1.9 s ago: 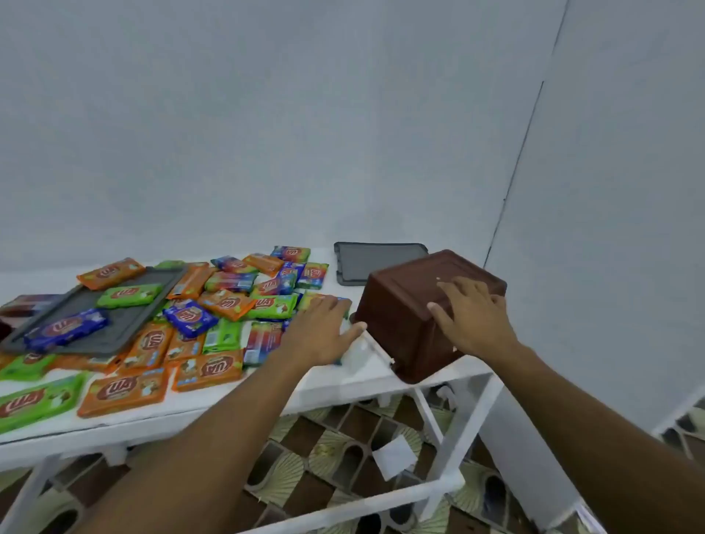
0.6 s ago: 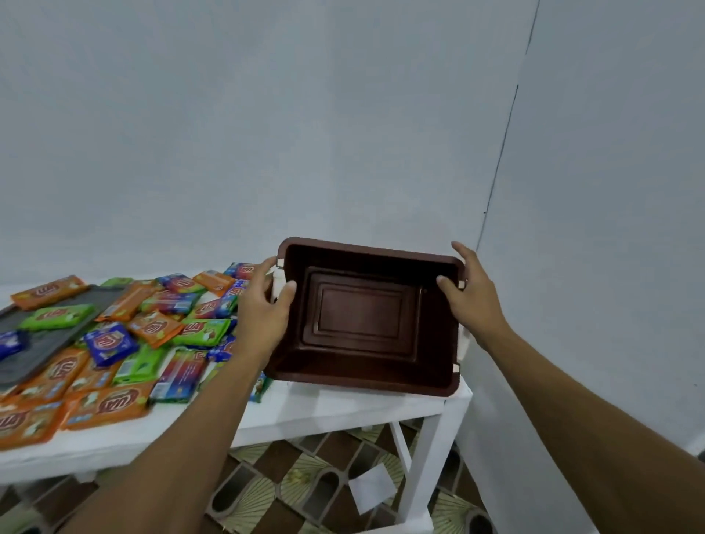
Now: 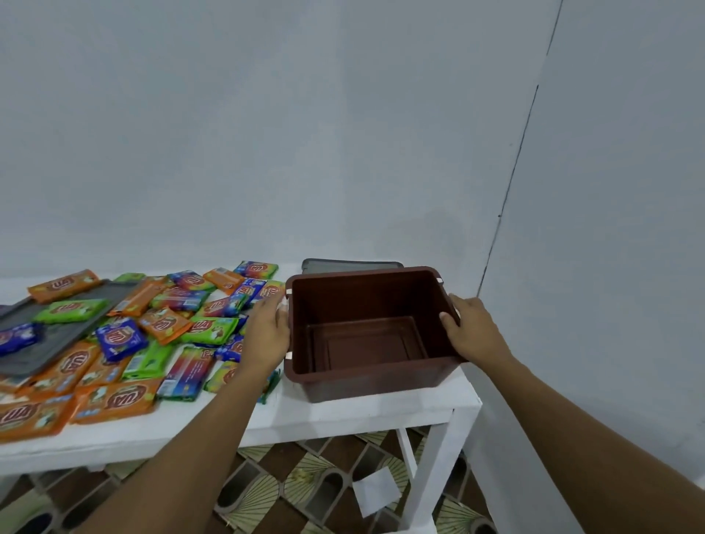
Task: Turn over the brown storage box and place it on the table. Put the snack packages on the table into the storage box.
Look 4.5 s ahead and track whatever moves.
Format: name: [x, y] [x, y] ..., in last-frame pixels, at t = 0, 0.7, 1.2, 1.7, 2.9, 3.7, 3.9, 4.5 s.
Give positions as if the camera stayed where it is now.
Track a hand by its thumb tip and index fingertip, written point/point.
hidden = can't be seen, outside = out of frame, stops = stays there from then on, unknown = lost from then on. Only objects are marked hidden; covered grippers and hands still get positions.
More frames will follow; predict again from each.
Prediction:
orange snack package: [118, 400] [118, 400] [134, 398] [121, 398] [334, 299] [336, 342] stops
rainbow snack package: [235, 379] [235, 379] [235, 379] [236, 386] [396, 319] [386, 334] [386, 334] [378, 333]
left hand: [284, 304]/[283, 286] [266, 327]/[266, 310] [142, 420]/[159, 374] [129, 416]/[149, 369] [344, 314]/[346, 279] [322, 352]/[338, 323] [326, 352]/[330, 326] [188, 331]/[196, 311]
right hand: [442, 313]/[447, 300] [371, 321]/[383, 329] [213, 356]/[216, 348] [226, 409]/[241, 364] [394, 313]/[386, 307] [393, 343]/[384, 320] [393, 342]/[384, 322] [276, 291]/[275, 286]

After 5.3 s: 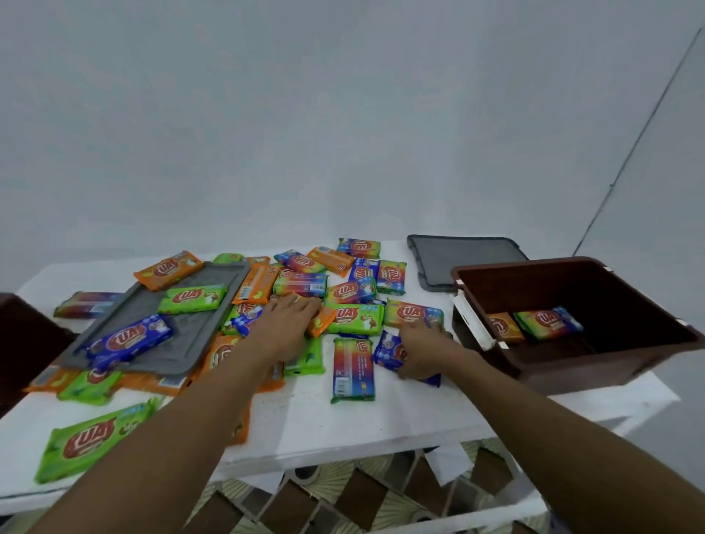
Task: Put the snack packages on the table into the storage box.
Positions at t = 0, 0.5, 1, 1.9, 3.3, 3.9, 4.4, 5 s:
orange snack package: [317, 319] [329, 320] [494, 261] [528, 361] hidden hidden [521, 361] [521, 361]
blue snack package: [403, 356] [412, 301] [580, 290] [580, 351] hidden [575, 355] stops
rainbow snack package: [352, 369] [352, 369] [352, 369] [352, 369] [352, 369] [319, 347] [363, 297] [513, 310]
green snack package: [354, 318] [354, 318] [354, 318] [354, 318] [354, 318] [353, 319] [432, 264] [565, 311]
left hand: [307, 335]/[320, 295] [333, 341]/[339, 297] [514, 264]/[487, 255] [518, 357]/[522, 355] [354, 360]/[331, 343] [326, 331]/[327, 316] [374, 283]/[375, 268] [529, 329]/[531, 289]
right hand: [398, 375]/[401, 337] [400, 323]/[403, 280] [546, 289]/[553, 281] [575, 335]/[560, 345] [385, 312]/[367, 304] [368, 342]/[359, 305] [440, 260]/[443, 256] [583, 301]/[574, 300]

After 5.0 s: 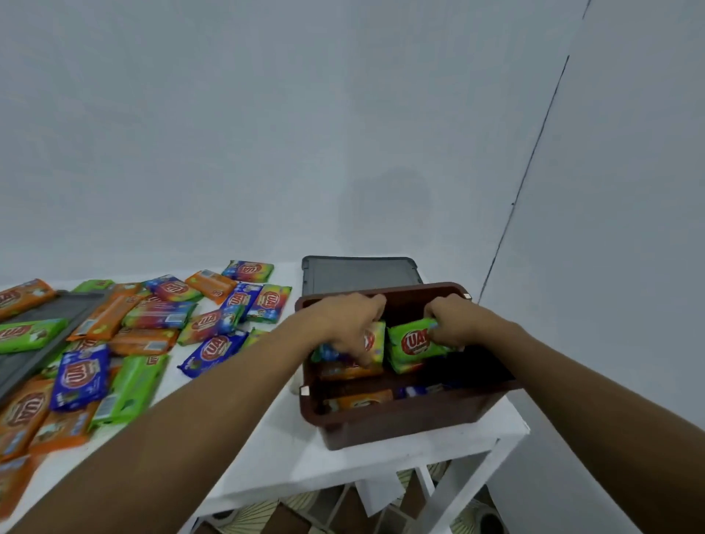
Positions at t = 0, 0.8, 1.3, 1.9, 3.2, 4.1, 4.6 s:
rainbow snack package: [352, 344] [359, 357] [352, 353] stops
blue snack package: [80, 377] [80, 377] [80, 377] [79, 363] [111, 371] [368, 370] [361, 396]
blue snack package: [213, 352] [213, 352] [213, 352] [213, 352] [206, 361] [446, 367] [436, 386]
left hand: [367, 364]/[374, 321] [354, 374]/[368, 328] [349, 333]/[341, 324] [121, 381]/[120, 346] [117, 402]/[136, 336] [392, 355]/[385, 352] [384, 393]/[375, 390]
right hand: [437, 330]/[432, 329] [422, 358]/[411, 326] [395, 335]/[385, 331] [226, 346]/[218, 345] [157, 388]/[186, 327] [430, 355]/[414, 349] [433, 386]/[418, 379]

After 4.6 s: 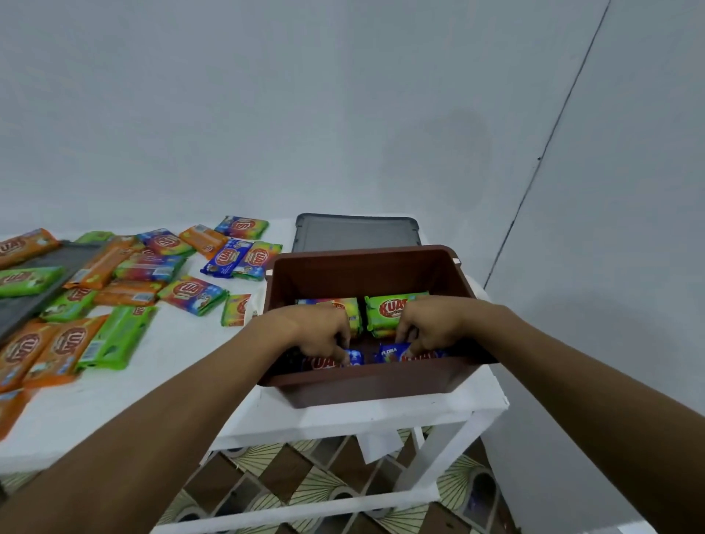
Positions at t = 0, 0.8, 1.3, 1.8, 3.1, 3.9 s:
rainbow snack package: [193, 294] [193, 294] [193, 294] [194, 305] [287, 259] [334, 313]
rainbow snack package: [237, 309] [237, 309] [237, 309] [238, 325] [380, 285] [397, 306]
left hand: [353, 357]/[347, 353] [311, 290]/[310, 282] [156, 327]/[172, 294] [170, 323]/[187, 289] [291, 282]/[292, 244] [333, 326]/[335, 294]
right hand: [406, 354]/[394, 345] [383, 283]/[380, 286] [213, 270]/[212, 270] [226, 341]/[230, 307] [353, 310]/[367, 265] [397, 320]/[394, 285]

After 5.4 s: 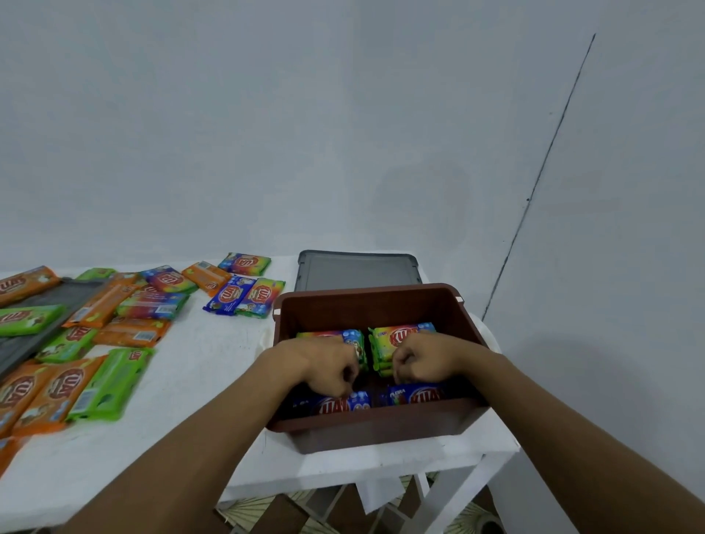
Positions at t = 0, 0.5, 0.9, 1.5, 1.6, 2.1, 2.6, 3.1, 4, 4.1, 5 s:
orange snack package: [60, 393] [60, 393] [60, 393] [44, 392] [50, 391] [85, 387] [79, 364] [142, 321] [340, 394] [338, 396] [330, 399]
green snack package: [111, 383] [111, 383] [111, 383] [101, 384] [112, 387] [166, 394] [168, 360] [238, 302] [412, 385] [413, 387] [423, 392]
left hand: [351, 388]/[349, 390] [345, 344]/[341, 340] [233, 331]/[236, 313] [58, 393]/[77, 359] [71, 393]/[68, 360] [98, 403]/[110, 348] [95, 356]/[87, 332] [152, 308]/[137, 297] [344, 396]/[331, 388] [343, 398]/[330, 391] [204, 330]/[204, 311]
right hand: [400, 369]/[397, 385] [398, 337]/[396, 344] [312, 302]/[307, 305] [136, 407]/[106, 377] [128, 411]/[118, 381] [168, 386]/[187, 373] [174, 335]/[172, 349] [227, 297]/[233, 290] [426, 389]/[402, 378] [426, 391]/[402, 380] [294, 287]/[281, 289]

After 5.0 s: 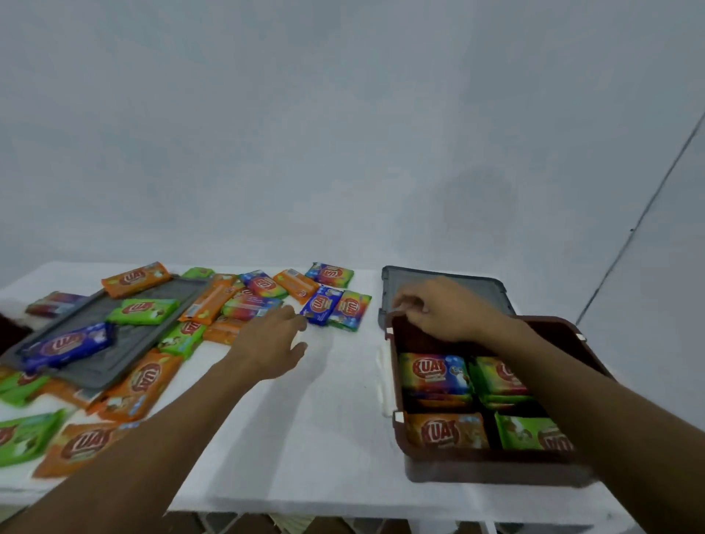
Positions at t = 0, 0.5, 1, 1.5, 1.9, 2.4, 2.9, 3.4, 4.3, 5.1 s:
rainbow snack package: [251, 305] [259, 310] [247, 307] [250, 309] [310, 293] [442, 357] [439, 368] [437, 365] [433, 363] hidden
rainbow snack package: [350, 309] [348, 305] [330, 344] [320, 319] [418, 296] [522, 363] [514, 370] [510, 367] hidden [501, 355]
blue snack package: [322, 305] [322, 305] [322, 305] [322, 305] [322, 305] [322, 305] [322, 305] [322, 305] [322, 305] [319, 320]
left hand: [310, 339]/[308, 320] [256, 325]/[259, 294] [238, 288]/[244, 292] [245, 287]/[249, 296] [323, 309]/[320, 273] [457, 382]/[459, 335] [451, 379]/[451, 346] [435, 382]/[445, 340] [275, 321]/[277, 310] [266, 308]/[277, 279]
right hand: [408, 307]/[393, 307] [313, 327]/[327, 307] [302, 338]/[335, 314] [285, 315]/[307, 290] [399, 290]/[390, 270] [540, 355]/[518, 360] [516, 387]/[496, 359] [514, 389]/[505, 346] [343, 296]/[337, 296] [323, 328]/[316, 301]

